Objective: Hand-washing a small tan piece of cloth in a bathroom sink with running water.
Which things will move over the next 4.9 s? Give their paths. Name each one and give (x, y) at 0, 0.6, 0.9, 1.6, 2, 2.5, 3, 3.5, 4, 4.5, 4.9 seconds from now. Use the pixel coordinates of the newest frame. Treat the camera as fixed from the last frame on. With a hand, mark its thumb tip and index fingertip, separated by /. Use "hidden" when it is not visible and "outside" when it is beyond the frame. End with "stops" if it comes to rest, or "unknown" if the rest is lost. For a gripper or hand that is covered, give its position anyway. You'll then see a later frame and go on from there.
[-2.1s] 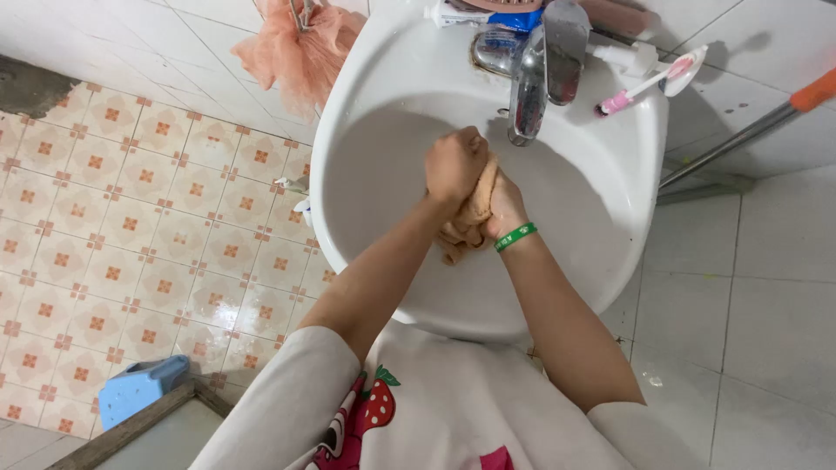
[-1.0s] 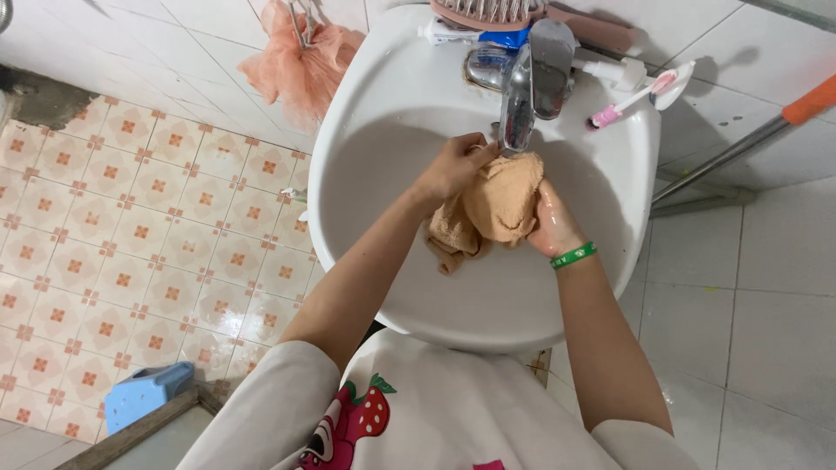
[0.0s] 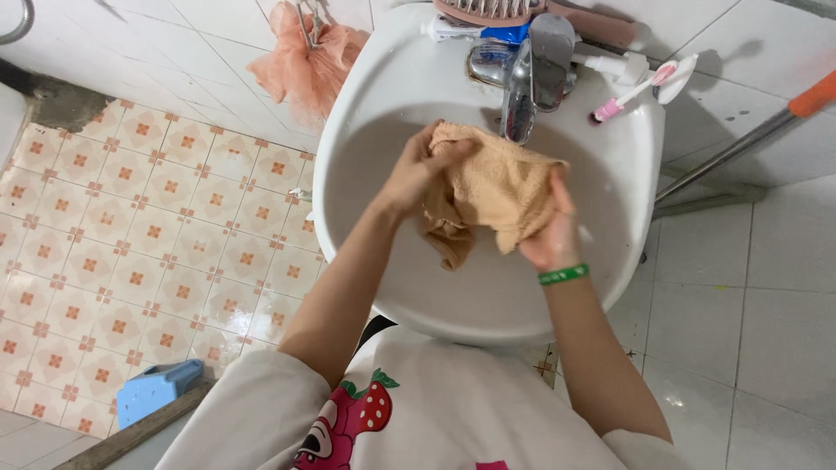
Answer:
small tan cloth: (491, 187) (455, 207) (466, 221) (465, 230) (465, 207) (495, 199) (459, 239) (464, 224) (467, 231) (457, 204) (468, 222)
left hand: (469, 145)/(470, 139) (519, 201)/(523, 188) (484, 153)/(482, 146) (485, 158)/(486, 155) (488, 148)/(483, 155) (434, 189)/(437, 177) (504, 184)/(492, 177) (489, 153)/(477, 156) (486, 159)/(481, 168) (447, 135)/(452, 141) (490, 189)/(481, 159)
right hand: (555, 170)/(521, 162) (491, 173)/(469, 181) (485, 168)/(462, 177) (489, 174)/(472, 175) (498, 179)/(490, 161) (543, 190)/(544, 172) (493, 174)/(470, 167) (480, 177)/(460, 186) (485, 177)/(467, 179) (495, 173)/(476, 174) (476, 201)/(481, 183)

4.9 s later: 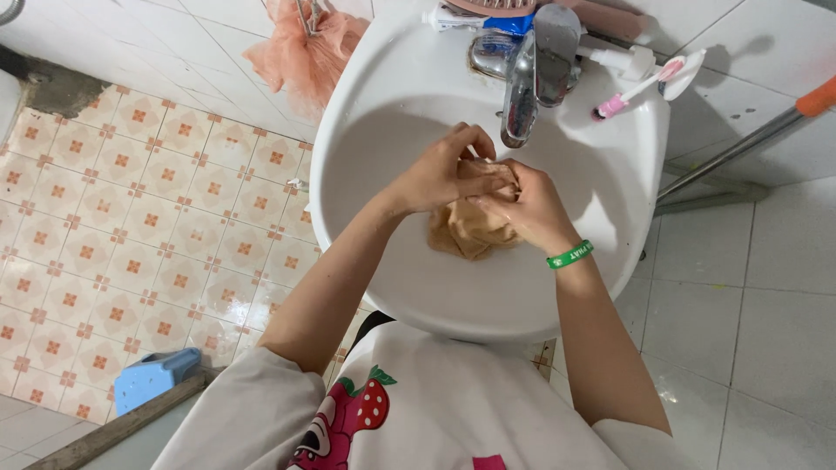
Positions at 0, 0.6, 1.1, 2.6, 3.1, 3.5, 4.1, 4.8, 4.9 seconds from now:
small tan cloth: (473, 219) (495, 179) (481, 205) (495, 194) (498, 176) (481, 205) (478, 193) (491, 221) (492, 220)
left hand: (496, 186)/(487, 156) (439, 151)/(438, 116) (486, 141)/(471, 150) (473, 173)/(457, 139) (456, 176)/(458, 153) (479, 149)/(472, 150) (462, 132)/(449, 135) (523, 172)/(509, 159) (528, 178)/(511, 165)
right hand: (480, 198)/(486, 179) (574, 152)/(535, 139) (491, 154)/(467, 156) (533, 157)/(517, 157) (578, 151)/(548, 136) (483, 175)/(467, 172) (515, 162)/(492, 163) (537, 117)/(585, 65) (528, 103)/(562, 41)

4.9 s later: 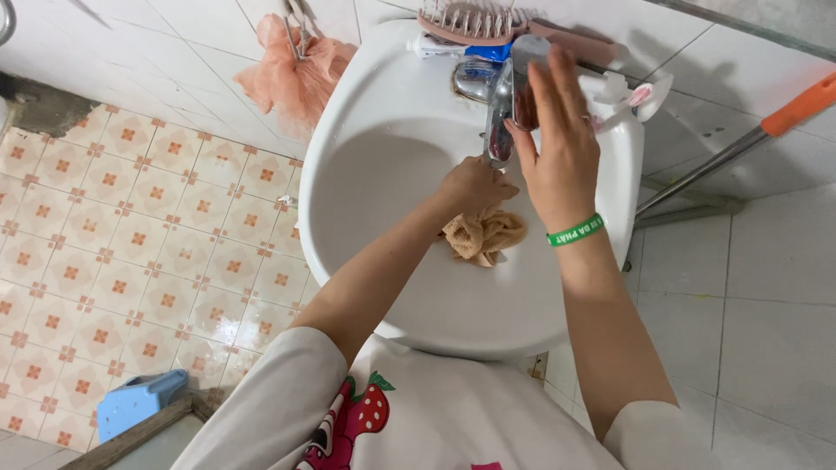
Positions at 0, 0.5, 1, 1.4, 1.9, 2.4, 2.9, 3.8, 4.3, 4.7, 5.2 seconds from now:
small tan cloth: (482, 232) (484, 232) (472, 219) (484, 205) (474, 240) (470, 230) (465, 190) (429, 206) (447, 202) (448, 204) (449, 235)
left hand: (516, 191)/(500, 179) (521, 185)/(510, 175) (510, 175)/(501, 153) (505, 205)/(490, 198) (501, 205)/(502, 193) (487, 172)/(472, 182) (461, 165)/(471, 158) (504, 188)/(508, 170) (448, 146)/(459, 167) (458, 179)/(447, 175) (511, 169)/(487, 159)
right hand: (513, 121)/(542, 64) (522, 107)/(530, 58) (532, 165)/(488, 197) (477, 158)/(441, 142) (498, 155)/(478, 161) (472, 172)/(468, 192) (502, 163)/(456, 168) (500, 166)/(475, 164) (480, 158)/(470, 183) (494, 157)/(484, 138) (489, 170)/(457, 174)

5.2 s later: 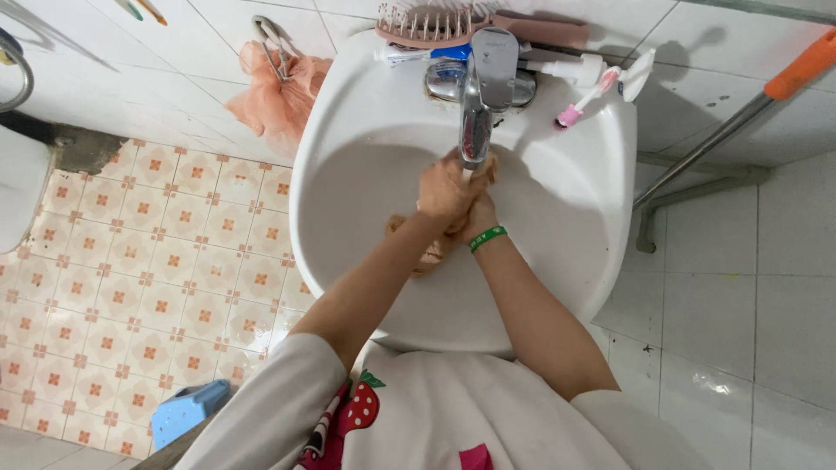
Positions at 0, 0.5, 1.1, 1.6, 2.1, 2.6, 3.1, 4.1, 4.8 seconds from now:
small tan cloth: (440, 238) (437, 234) (437, 211) (436, 229) (415, 228) (439, 234) (438, 222) (415, 213) (462, 203)
left hand: (493, 167)/(471, 159) (498, 190)/(479, 196) (440, 161)/(432, 170) (465, 191)/(467, 172) (498, 191)/(493, 188) (460, 157)/(454, 159) (445, 150)/(445, 146) (479, 174)/(480, 172) (424, 221)/(440, 200)
right hand: (475, 169)/(444, 175) (471, 173)/(440, 178) (457, 177)/(431, 179) (479, 157)/(446, 173) (491, 179)/(489, 175) (465, 175)/(464, 173) (465, 165)/(418, 185) (476, 159)/(455, 158) (487, 195)/(475, 186)

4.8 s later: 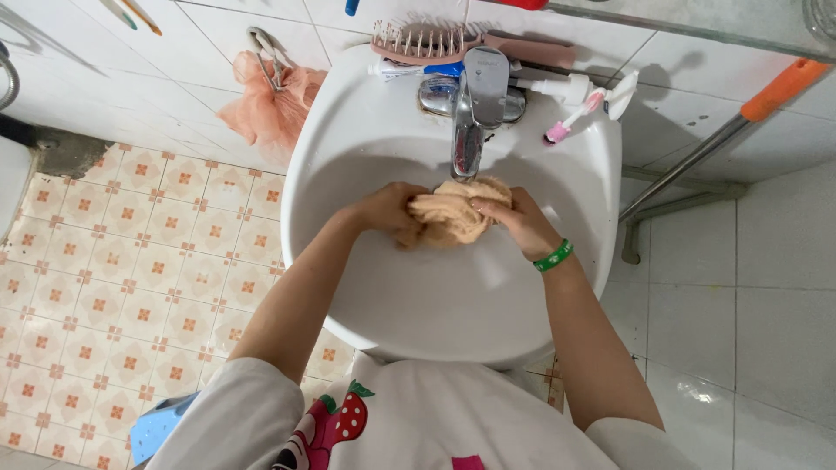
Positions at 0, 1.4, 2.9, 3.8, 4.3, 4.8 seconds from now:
small tan cloth: (453, 211) (452, 228) (470, 218) (478, 213) (507, 227) (501, 221)
left hand: (416, 229)/(432, 208) (475, 185)/(463, 175) (429, 241)/(414, 201) (462, 196)/(461, 189) (478, 219)/(480, 198) (465, 177)/(464, 194)
right hand: (478, 204)/(466, 195) (468, 182)/(451, 187) (511, 214)/(510, 198) (459, 184)/(428, 192) (487, 177)/(464, 172) (462, 187)/(435, 193)

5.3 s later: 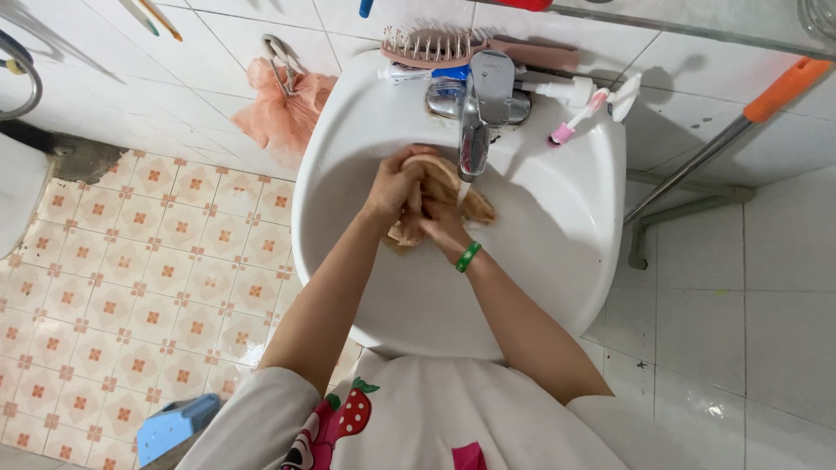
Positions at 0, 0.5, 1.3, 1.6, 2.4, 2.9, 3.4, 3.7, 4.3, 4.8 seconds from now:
small tan cloth: (438, 191) (455, 209) (448, 216) (434, 218) (437, 230) (440, 221) (457, 216) (472, 206) (496, 178) (454, 201)
left hand: (427, 173)/(443, 161) (456, 200)/(467, 189) (451, 178)/(446, 188) (448, 173)/(440, 191) (466, 169)/(461, 162) (448, 165)/(446, 162) (456, 197)/(453, 191) (492, 242)/(488, 194) (429, 181)/(427, 167) (446, 214)/(440, 168)
right hand: (408, 213)/(407, 199) (458, 182)/(433, 170) (458, 176)/(462, 186) (450, 175)/(463, 162) (465, 179)/(442, 176) (468, 179)/(446, 181) (492, 220)/(496, 187) (491, 218)/(500, 209) (565, 189)/(569, 164) (475, 203)/(481, 176)

